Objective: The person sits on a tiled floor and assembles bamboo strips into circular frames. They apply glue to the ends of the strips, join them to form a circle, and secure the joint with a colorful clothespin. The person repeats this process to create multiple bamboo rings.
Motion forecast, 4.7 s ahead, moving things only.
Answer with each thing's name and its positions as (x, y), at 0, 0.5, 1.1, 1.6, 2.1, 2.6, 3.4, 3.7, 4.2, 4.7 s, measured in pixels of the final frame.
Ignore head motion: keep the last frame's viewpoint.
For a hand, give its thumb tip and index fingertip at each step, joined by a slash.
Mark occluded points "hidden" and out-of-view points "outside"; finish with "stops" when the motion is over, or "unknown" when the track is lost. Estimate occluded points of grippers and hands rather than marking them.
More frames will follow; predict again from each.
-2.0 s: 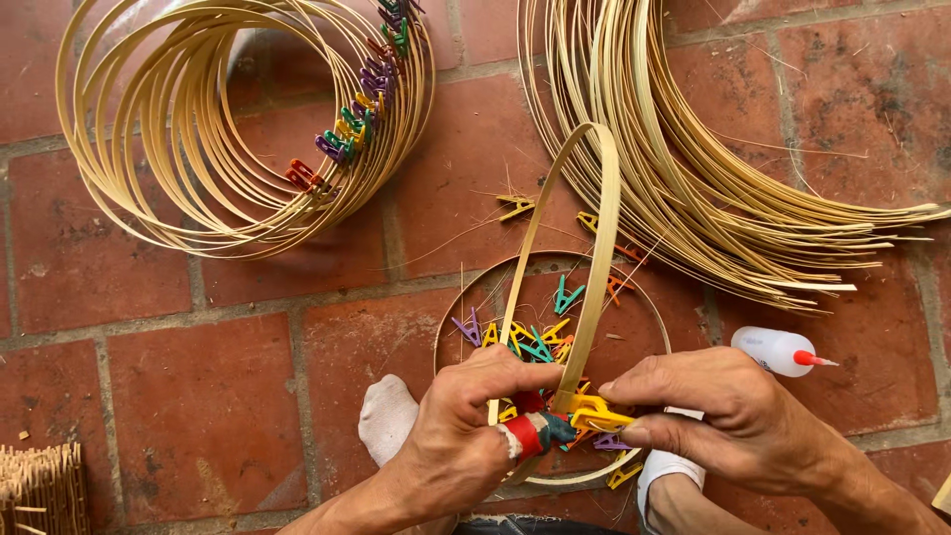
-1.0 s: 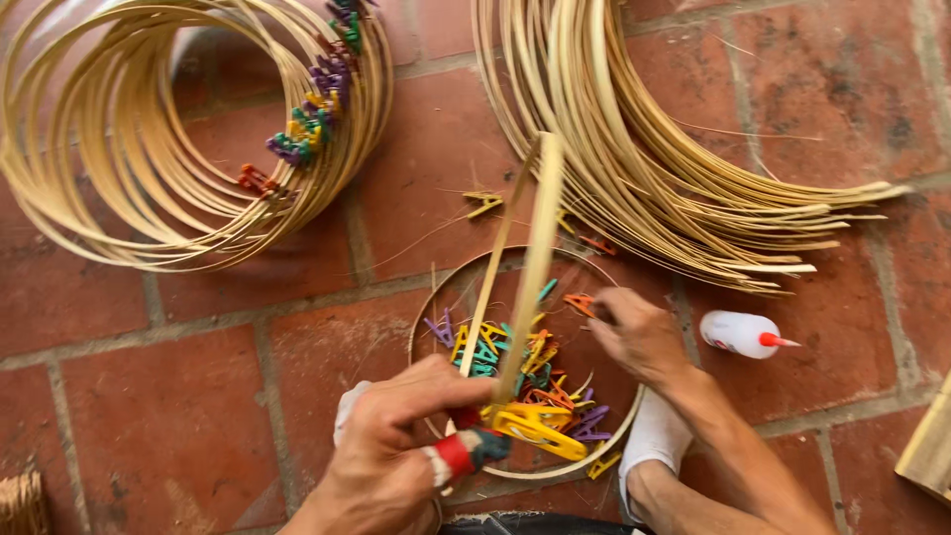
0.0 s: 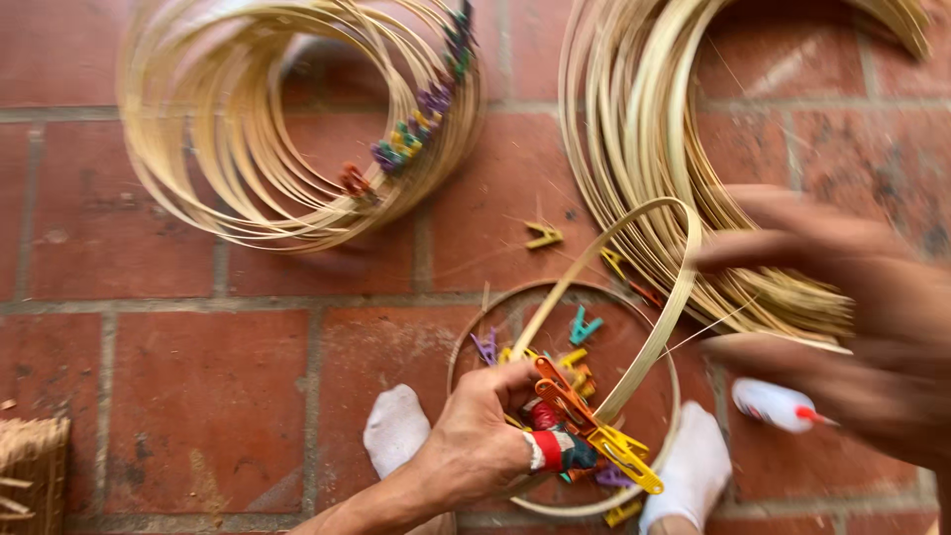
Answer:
bamboo strip hoop: (609, 320) hidden (257, 100) (334, 126) stops
bamboo strip hoop: hidden hidden hidden hidden hidden (545, 346) (505, 440) (523, 409) (529, 405) (550, 411)
yellow clothespin: (624, 456) (366, 233) hidden hidden hidden hidden hidden hidden hidden hidden
orange clothespin: (562, 395) (190, 236) (345, 181) stops
left hand: (569, 449)/(572, 383) (280, 276)/(273, 254) (329, 197)/(331, 182) (303, 225)/(302, 217) (477, 304)/(489, 305) (550, 174)/(553, 176) (401, 328)/(397, 306) (405, 325)/(402, 305) (408, 334)/(407, 308) (430, 353)/(435, 337)

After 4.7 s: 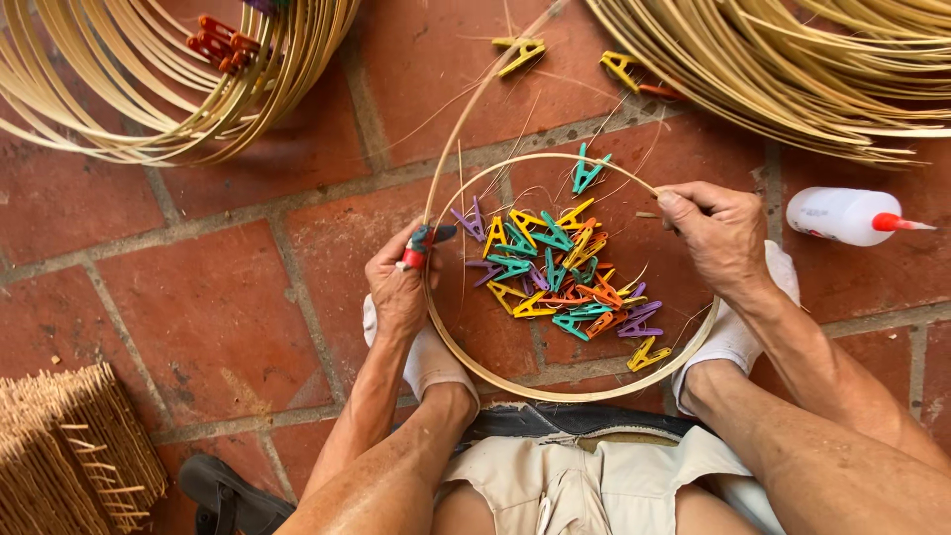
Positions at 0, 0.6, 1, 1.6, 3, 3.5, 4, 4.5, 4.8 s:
bamboo strip hoop: (565, 275) (578, 306) (592, 312) (575, 270) (739, 57) outside (592, 75) (560, 99) (561, 100)
white glue bottle with red nozzle: (846, 215) (846, 215) (846, 215) (846, 215) (846, 215) (846, 215) (844, 203) (880, 257) (871, 253)
left hand: (422, 237)/(425, 218) (576, 228)/(588, 207) (592, 241)/(605, 220) (502, 134)/(522, 116) (602, 283)/(608, 263) (601, 289)/(600, 256) (588, 281)/(602, 190) (599, 306)/(612, 217) (603, 308)/(623, 218)
right hand: (664, 200)/(658, 195) (661, 241)/(656, 229) (646, 246)/(642, 236) (676, 164)/(667, 160) (636, 244)/(661, 238) (870, 254)/(913, 240) (795, 212)/(868, 175) (787, 316)/(869, 185) (793, 310)/(816, 199)

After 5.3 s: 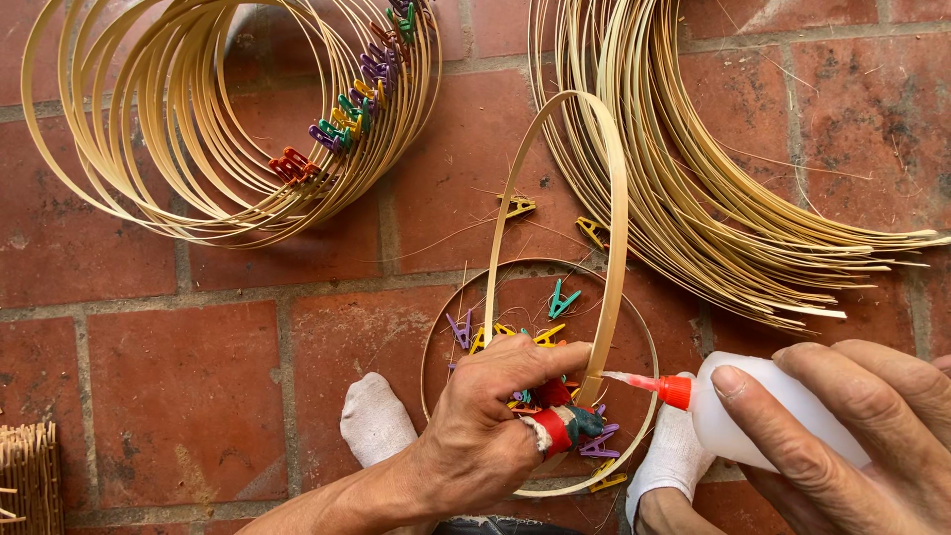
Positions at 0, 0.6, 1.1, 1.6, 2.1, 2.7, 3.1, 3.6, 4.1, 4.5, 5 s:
bamboo strip hoop: (556, 260) (515, 257) (523, 269) (526, 275) (528, 275) (542, 278) (563, 307) (563, 312) hidden outside (330, 61)
white glue bottle with red nozzle: (773, 413) (749, 328) (748, 355) stops
teal clothespin: (562, 300) (562, 300) (562, 300) (562, 300) (562, 300) (610, 320) (672, 345) (523, 408) outside (268, 184) (269, 178)
mustard yellow clothespin: hidden hidden hidden (617, 377) (569, 402) (552, 413) (591, 454) (605, 475) (210, 201) hidden hidden
yellow clothespin: hidden hidden hidden (531, 311) (373, 203) stops
left hand: (582, 426)/(594, 355) (511, 400)/(515, 333) (499, 415)/(505, 349) (517, 427)/(531, 366) (525, 433)/(540, 372) (510, 438)/(525, 378) (532, 458)/(542, 432) (535, 462)/(539, 438) (138, 255)/(125, 231) (255, 177)/(253, 190) (283, 205)/(284, 189)
right hand: (736, 447)/(722, 381) (723, 349)/(773, 306) (648, 425)/(653, 405) (643, 403)/(635, 347) (602, 428)/(586, 374) (547, 305)/(568, 291) (680, 342)/(674, 293) (547, 447)/(502, 368) (791, 349)/(792, 332) (801, 336)/(795, 333) (836, 334)/(828, 331)

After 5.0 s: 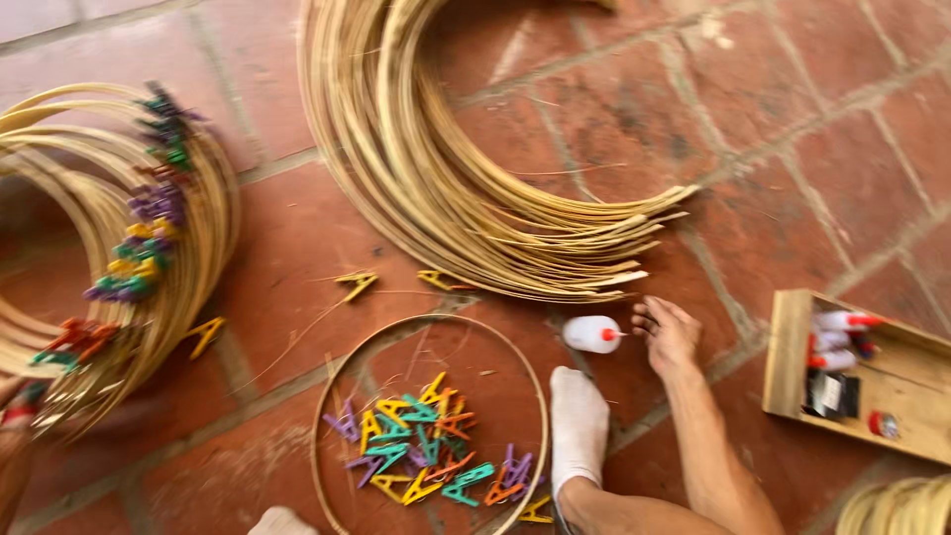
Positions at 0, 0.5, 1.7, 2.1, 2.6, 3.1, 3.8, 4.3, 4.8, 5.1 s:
bamboo strip hoop: hidden hidden (418, 485) (425, 450) (431, 437) (437, 463) (454, 479) (452, 478) (437, 440) (448, 512)
left hand: (93, 378)/(89, 359) (262, 424)/(272, 411) (254, 463)/(235, 436) (266, 444)/(252, 422) (277, 431)/(268, 408) (331, 423)/(346, 399) (408, 436)/(446, 405) (413, 416)/(439, 391) (317, 393)/(334, 361) outside/(436, 490)
right hand: (654, 288)/(649, 287) (540, 261)/(547, 266) (529, 353)/(527, 331) (537, 343)/(528, 319) (506, 361)/(494, 345) (484, 392)/(473, 380) (493, 417)/(489, 405) (493, 404)/(486, 397) (529, 355)/(523, 352) (544, 479)/(533, 471)

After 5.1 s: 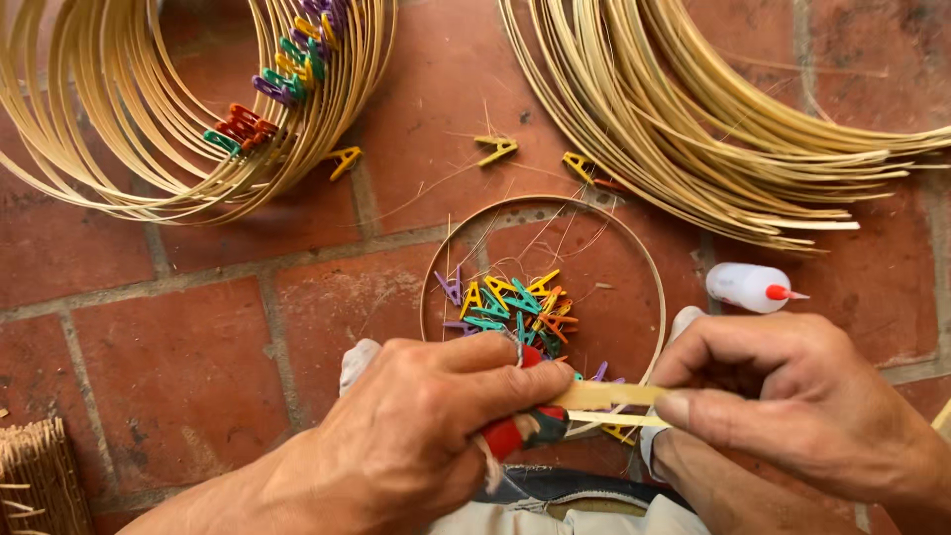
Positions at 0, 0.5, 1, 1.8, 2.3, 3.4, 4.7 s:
bamboo strip hoop: (557, 401) (511, 397) (629, 256) (513, 165) (514, 203) (538, 205) (502, 208)
white glue bottle with red nozzle: (749, 287) (749, 287) (749, 287) (749, 287) (750, 277) (786, 358) (759, 286)
left hand: (512, 428)/(561, 376) (539, 475)/(590, 407) (537, 408)/(566, 385) (525, 342)/(526, 322) (521, 362)/(521, 275) (569, 379)/(583, 303) (510, 382)/(517, 320)
right hand: (668, 409)/(655, 396) (670, 456)/(664, 447) (596, 418)/(618, 395) (755, 327)/(824, 288) (720, 300)/(777, 244) (740, 397)/(729, 340) (567, 344)/(571, 302)

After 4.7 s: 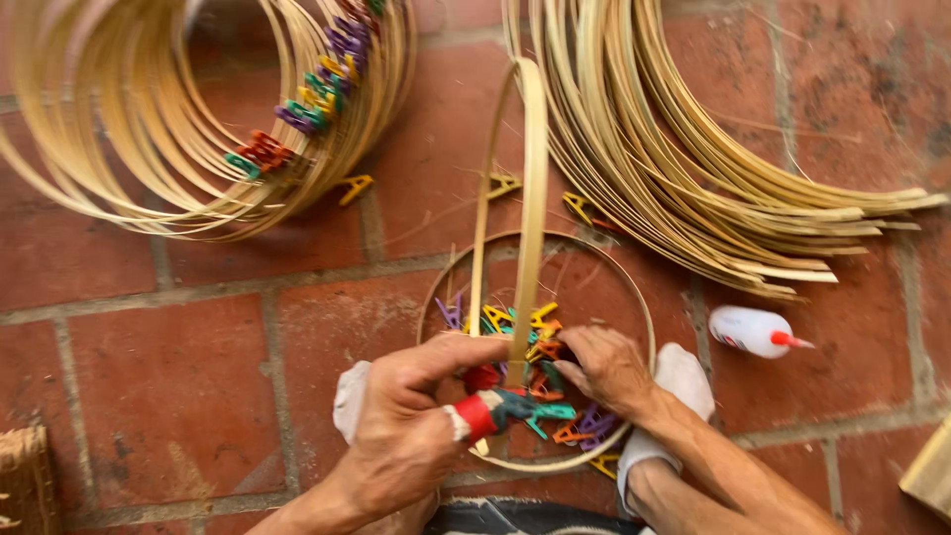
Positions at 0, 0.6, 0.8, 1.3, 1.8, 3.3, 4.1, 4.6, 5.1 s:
bamboo strip hoop: (510, 245) (512, 260) (512, 260) (494, 249) (528, 282) (99, 61) (153, 82) stops
bamboo strip hoop: hidden hidden hidden hidden hidden hidden (564, 181) (501, 387) (490, 394)
orange clothespin: (547, 372) (563, 409) (557, 407) (532, 388) (584, 428) hidden hidden hidden hidden
yellow clothespin: hidden hidden hidden hidden (632, 315) (239, 181) (224, 171) (214, 166) (214, 166)
left hand: (510, 412)/(518, 351) (527, 436)/(539, 376) (521, 437)/(534, 377) (479, 418)/(487, 360) (521, 440)/(525, 417) (225, 182)/(228, 184) (394, 283)/(406, 277) (374, 190)/(362, 151) (369, 322)/(359, 289)
right hand: (559, 374)/(564, 333) (584, 429)/(557, 384) (592, 428)/(561, 379) (550, 327)/(561, 345) (633, 311)/(640, 253) (625, 352)/(614, 341) (729, 261)/(714, 263) (732, 318)/(747, 287) (629, 321)/(643, 294)

